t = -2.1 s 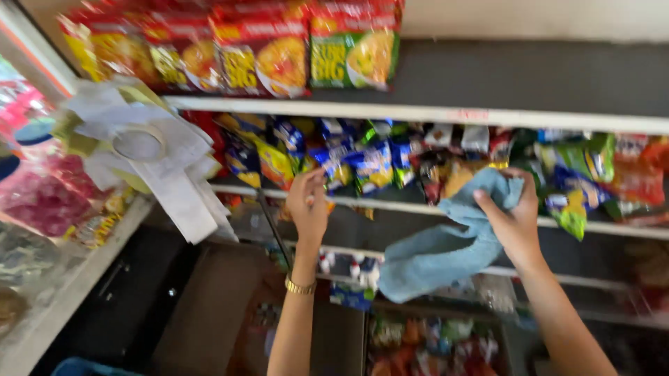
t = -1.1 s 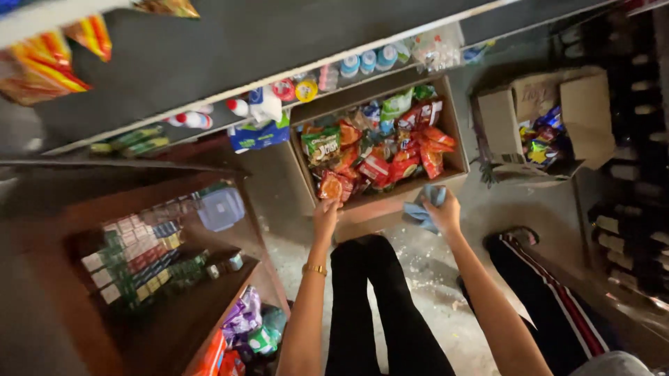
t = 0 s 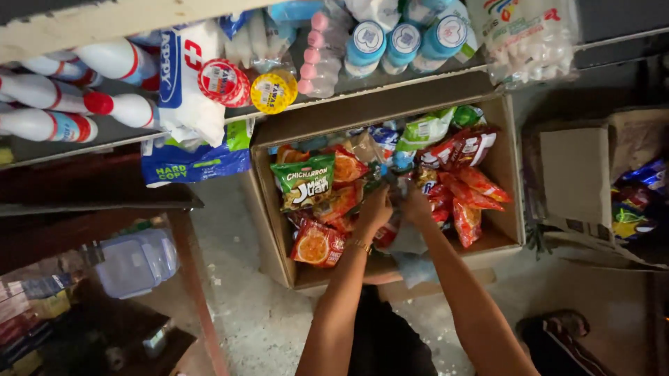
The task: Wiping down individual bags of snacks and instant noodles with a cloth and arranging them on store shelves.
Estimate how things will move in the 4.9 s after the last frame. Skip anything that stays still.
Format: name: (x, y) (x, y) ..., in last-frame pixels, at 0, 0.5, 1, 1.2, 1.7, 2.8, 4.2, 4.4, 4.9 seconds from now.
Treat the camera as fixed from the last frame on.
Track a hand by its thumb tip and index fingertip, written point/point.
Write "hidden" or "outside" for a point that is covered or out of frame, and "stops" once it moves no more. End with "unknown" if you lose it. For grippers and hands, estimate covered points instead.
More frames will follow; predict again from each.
light blue cloth: (412, 251) (427, 255) outside hidden hidden hidden hidden hidden hidden
green and red Xtra Big noodle packet: (395, 198) (388, 194) outside hidden hidden hidden hidden hidden hidden
left hand: (389, 196)/(390, 180) (379, 212)/(369, 182) outside/(329, 370) outside unknown
right hand: (393, 197)/(404, 183) (412, 207)/(423, 182) outside/(588, 324) unknown

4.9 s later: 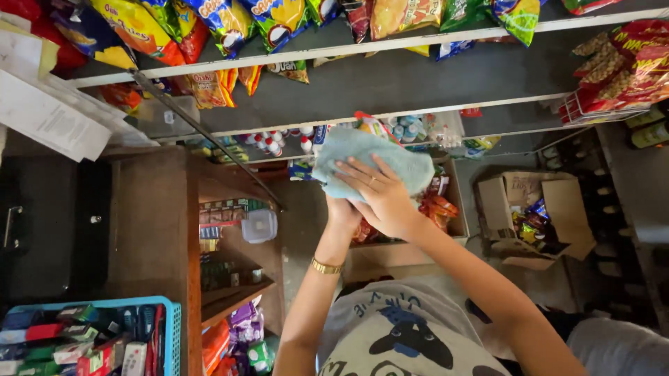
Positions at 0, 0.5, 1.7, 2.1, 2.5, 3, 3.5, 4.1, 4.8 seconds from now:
light blue cloth: (371, 162) (383, 164) (384, 175) (392, 213) (443, 145) (472, 148) (395, 179) (402, 170) (401, 180)
green and red Xtra Big noodle packet: (371, 131) (356, 169) (362, 164) (403, 156) (388, 172) (374, 164) (362, 160) (356, 170) (372, 178)
left hand: (328, 169)/(347, 154) (320, 165)/(344, 151) (344, 168)/(361, 156) (380, 181)/(390, 154) (360, 166)/(361, 153) (343, 159)/(359, 148) (364, 167)/(358, 149) (368, 177)/(361, 156) (365, 182)/(368, 162)
right hand: (357, 198)/(341, 172) (389, 161)/(394, 130) (394, 155)/(400, 134) (387, 166)/(400, 140) (411, 151)/(412, 140) (462, 149)/(465, 125) (388, 162)/(399, 132) (366, 173)/(359, 130) (410, 149)/(408, 141)

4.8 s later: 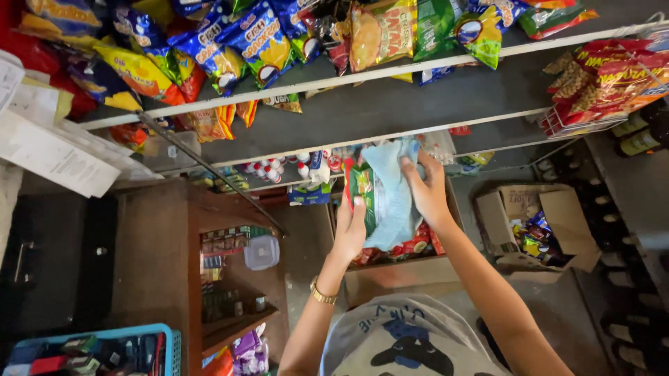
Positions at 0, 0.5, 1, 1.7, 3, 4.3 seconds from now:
light blue cloth: (394, 193) (415, 198) (480, 187) (384, 169) (379, 186) (413, 199)
green and red Xtra Big noodle packet: (366, 193) (381, 201) (372, 200) (354, 176) (370, 141) (394, 206)
left hand: (360, 197)/(362, 178) (357, 207)/(360, 188) (337, 203)/(347, 189) (336, 189)/(344, 174) (351, 197)/(359, 181) (385, 223)/(390, 209)
right hand: (400, 164)/(398, 157) (446, 139)/(431, 141) (541, 126)/(522, 120) (397, 181)/(401, 181) (371, 200)/(379, 166) (442, 142)/(443, 152)

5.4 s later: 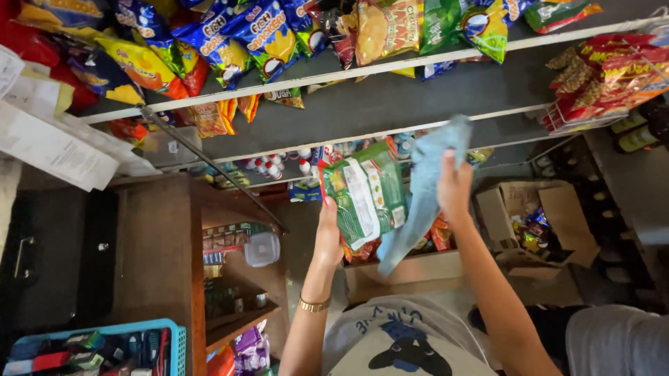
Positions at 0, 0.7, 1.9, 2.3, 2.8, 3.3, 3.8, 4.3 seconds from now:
light blue cloth: (426, 188) (386, 202) (371, 221) (424, 208) (391, 191) (394, 191) (405, 210) (409, 199)
green and red Xtra Big noodle packet: (365, 193) (350, 182) (396, 171) (357, 175) (385, 149) (357, 196) (369, 195) (365, 193)
left hand: (330, 197)/(346, 182) (317, 189)/(337, 174) (341, 195)/(337, 180) (301, 187)/(323, 170) (342, 194)/(347, 172) (332, 188)/(360, 173) (325, 190)/(352, 178) (310, 187)/(337, 178)
right hand: (445, 154)/(439, 170) (386, 224)/(366, 202) (415, 171)/(399, 162) (425, 208)/(437, 178) (338, 230)/(339, 179) (370, 188)/(369, 169) (403, 153)/(407, 141) (408, 162)/(414, 179)

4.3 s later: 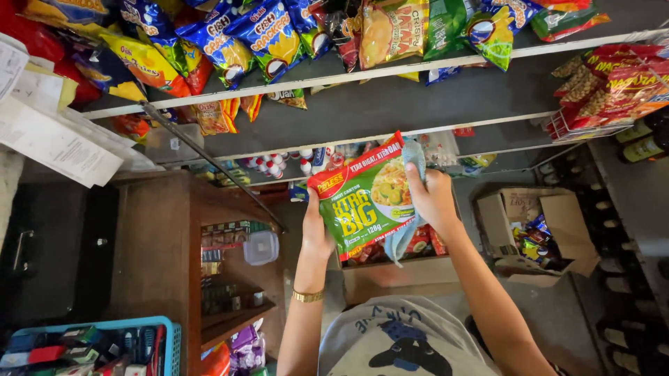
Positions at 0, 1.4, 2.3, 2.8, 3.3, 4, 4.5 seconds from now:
light blue cloth: (410, 204) (392, 192) (384, 194) (413, 200) (385, 180) (421, 167) (469, 178)
green and red Xtra Big noodle packet: (366, 196) (362, 203) (360, 172) (352, 187) (369, 183) (382, 218) (366, 185)
left hand: (311, 188)/(338, 179) (329, 194)/(348, 182) (317, 196)/(338, 187) (302, 194)/(329, 177) (364, 213)/(355, 176) (343, 197)/(360, 197) (323, 183)/(349, 174)
right hand: (409, 167)/(416, 184) (356, 201)/(343, 172) (348, 242)/(328, 220) (440, 172)/(439, 159) (397, 199)/(388, 173) (416, 180)/(404, 186) (498, 164)/(501, 139)

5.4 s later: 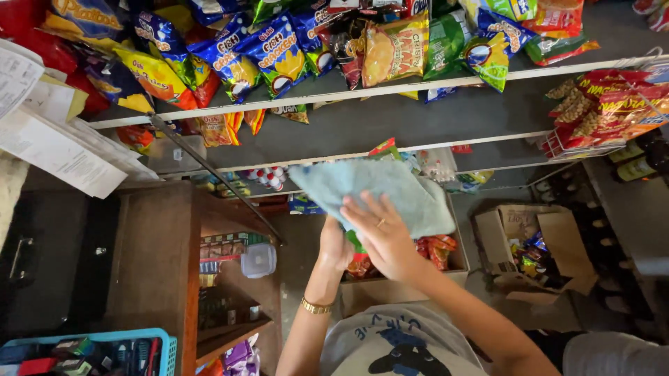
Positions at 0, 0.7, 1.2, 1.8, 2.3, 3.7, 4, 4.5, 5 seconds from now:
light blue cloth: (376, 193) (376, 187) (404, 205) (396, 265) (421, 230) (388, 87) outside (314, 3) (326, 1)
green and red Xtra Big noodle packet: (371, 193) (355, 218) (345, 189) (377, 176) (381, 174) outside outside outside outside
left hand: (334, 203)/(353, 193) (339, 205)/(355, 191) (311, 198)/(340, 182) (398, 212)/(387, 179) (330, 173)/(344, 175) outside/(173, 1) outside outside outside
right hand: (362, 234)/(344, 208) (355, 216)/(346, 186) (445, 158)/(436, 167) (396, 187)/(385, 176) (414, 167)/(412, 161) outside outside outside outside

